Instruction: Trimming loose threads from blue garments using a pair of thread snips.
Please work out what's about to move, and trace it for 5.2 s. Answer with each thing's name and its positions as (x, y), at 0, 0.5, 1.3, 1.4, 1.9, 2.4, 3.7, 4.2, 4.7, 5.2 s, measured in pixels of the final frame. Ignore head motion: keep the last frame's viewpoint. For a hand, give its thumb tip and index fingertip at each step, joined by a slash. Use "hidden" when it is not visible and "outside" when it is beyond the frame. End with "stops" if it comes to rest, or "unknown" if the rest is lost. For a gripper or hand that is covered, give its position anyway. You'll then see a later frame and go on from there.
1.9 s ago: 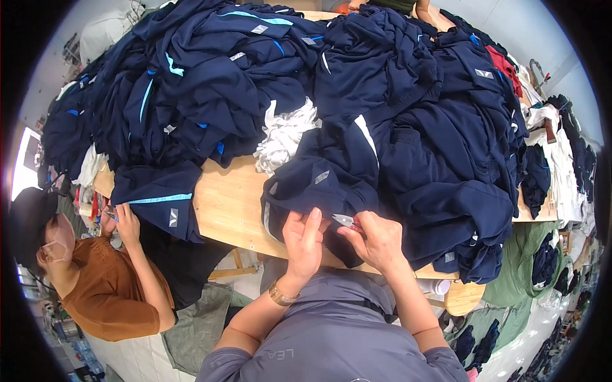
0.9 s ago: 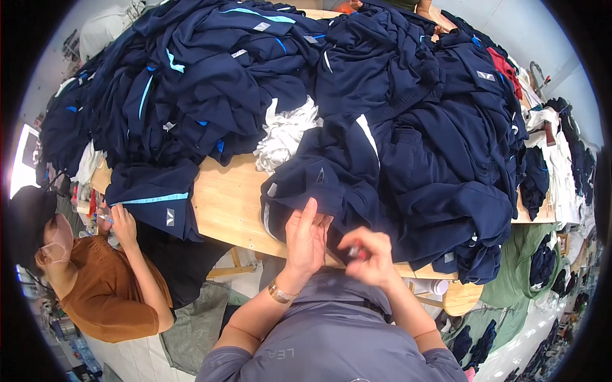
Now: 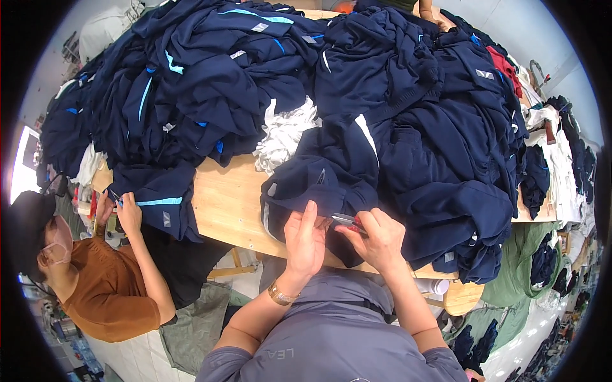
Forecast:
red-handled thread snips: (351, 223) (352, 223) (348, 223) (348, 223) (355, 229) (343, 229) (348, 218) (367, 204) stops
left hand: (307, 204)/(322, 203) (307, 204)/(323, 202) (316, 209)/(323, 208) (316, 208)/(323, 207) (317, 207)/(324, 206) (328, 216)/(330, 215) (311, 203)/(314, 199) (312, 202)/(314, 196) (314, 207)/(313, 196) (324, 212)/(321, 199)
right hand: (341, 229)/(361, 224) (341, 230)/(361, 226) (337, 230)/(359, 225) (338, 229)/(359, 225) (333, 222)/(347, 209) (342, 220)/(344, 208) (334, 226)/(352, 215) (356, 208)/(361, 206) (342, 205)/(342, 205) (345, 206)/(344, 209)

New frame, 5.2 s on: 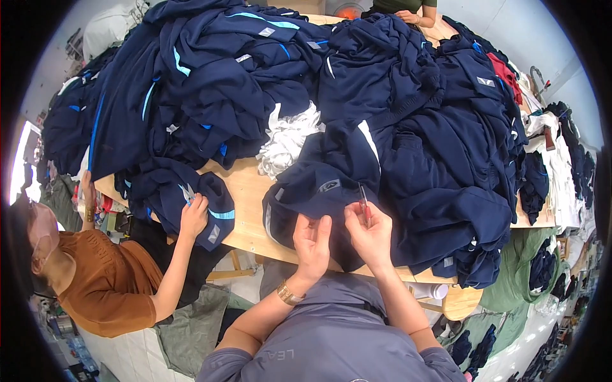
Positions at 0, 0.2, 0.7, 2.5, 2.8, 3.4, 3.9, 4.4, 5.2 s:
red-handled thread snips: (365, 207) (367, 205) (367, 205) (356, 215) (353, 216) (346, 256) (358, 236) (350, 224) (383, 189)
left hand: (327, 216)/(324, 203) (321, 216)/(317, 199) (329, 217)/(325, 202) (323, 217)/(319, 201) (317, 212)/(318, 198) (303, 203)/(317, 197) (306, 202)/(321, 198) (309, 203)/(327, 196) (336, 216)/(334, 218)
right hand: (347, 210)/(346, 213) (347, 211)/(345, 214) (349, 210)/(347, 213) (344, 222)/(359, 215) (346, 221)/(360, 215) (329, 241)/(334, 230) (340, 224)/(348, 211) (338, 216)/(351, 197) (369, 185)/(362, 188)

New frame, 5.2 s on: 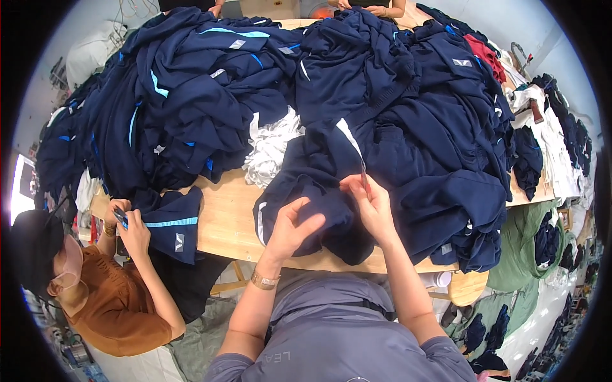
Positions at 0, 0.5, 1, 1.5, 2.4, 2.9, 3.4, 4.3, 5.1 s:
red-handled thread snips: (366, 184) (331, 221) (349, 213) (345, 218) (371, 199) (353, 208) (343, 203) (349, 210) (366, 206)
left hand: (321, 217)/(320, 219) (319, 214)/(317, 206) (313, 205)/(319, 207) (316, 206)/(318, 215) (320, 205)/(317, 214) (323, 210)/(322, 205) (321, 211)/(322, 205) (319, 208)/(318, 203) (311, 200)/(315, 206)
right hand: (351, 182)/(345, 186) (330, 212)/(332, 205) (337, 226)/(353, 216) (335, 229)/(356, 219) (345, 213)/(352, 211) (341, 210)/(342, 206) (335, 205)/(340, 203) (340, 214)/(340, 209) (352, 214)/(344, 219)

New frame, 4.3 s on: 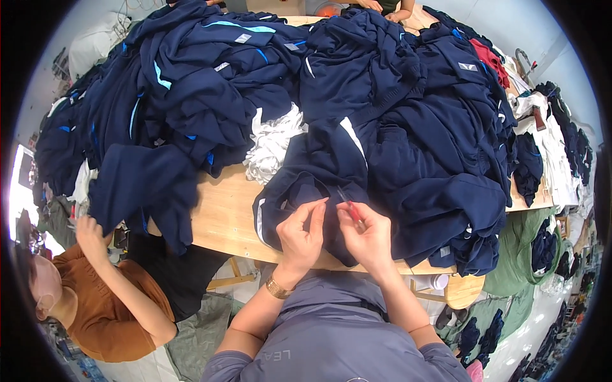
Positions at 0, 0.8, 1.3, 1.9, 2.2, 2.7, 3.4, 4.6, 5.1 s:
red-handled thread snips: (351, 209) (369, 205) (347, 223) (372, 200) (331, 230) (354, 212) (356, 214) (353, 217) (349, 219)
left hand: (321, 206)/(321, 201) (314, 198)/(317, 203) (315, 198)/(316, 204) (318, 202)/(318, 208) (321, 203)/(322, 210) (322, 203)/(324, 214) (319, 201)/(320, 212) (324, 206)/(323, 216) (326, 207)/(323, 218)
right hand: (342, 213)/(343, 208) (354, 214)/(346, 218) (338, 235)/(358, 223) (350, 210)/(354, 203) (342, 220)/(337, 208) (349, 212)/(345, 201) (351, 221)/(361, 216) (343, 228)/(367, 219) (343, 231)/(367, 221)

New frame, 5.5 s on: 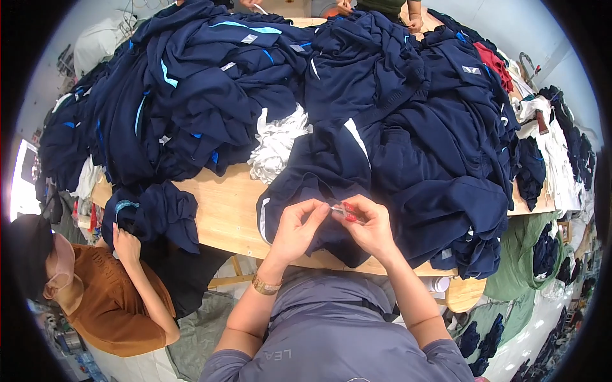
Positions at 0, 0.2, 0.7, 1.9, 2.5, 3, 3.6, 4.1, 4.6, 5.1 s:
red-handled thread snips: (345, 213) (375, 194) (355, 207) (350, 224) stops
left hand: (327, 208)/(327, 216) (326, 212)/(327, 216) (316, 199)/(322, 216) (319, 200)/(316, 207) stops
right hand: (335, 214)/(343, 204) (364, 191)/(363, 200) (342, 204)/(343, 198) (344, 233)/(357, 220) (346, 234)/(358, 220) (341, 234)/(355, 220) (342, 238)/(356, 228) (344, 236)/(357, 226) stops

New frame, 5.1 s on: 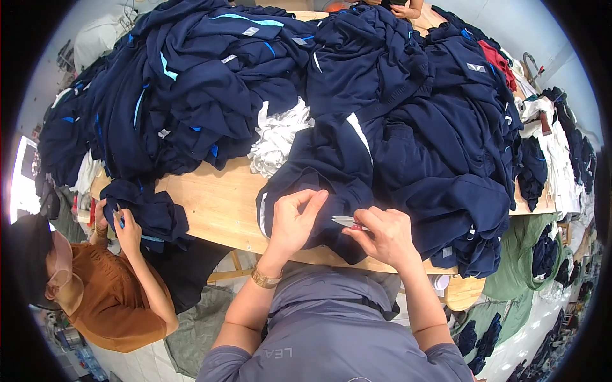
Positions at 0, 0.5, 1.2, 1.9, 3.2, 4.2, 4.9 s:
red-handled thread snips: (352, 223) (356, 221) (350, 222) (349, 224) (367, 186) (489, 164) (515, 175)
navy garment with white stripes: (320, 184) (320, 184) (320, 184) (320, 185) (319, 185) (346, 192) (382, 197)
left hand: (325, 194)/(321, 203) (323, 192)/(319, 204) (326, 193)/(322, 208) (328, 195)/(324, 204) (330, 197)/(323, 210) (187, 159)/(188, 184) (331, 236)/(329, 226)
right hand: (348, 231)/(361, 221) (349, 230)/(361, 221) (346, 231)/(359, 221) (345, 231)/(360, 221) (344, 188)/(357, 196) (467, 152)/(471, 162) (496, 162)/(499, 174)

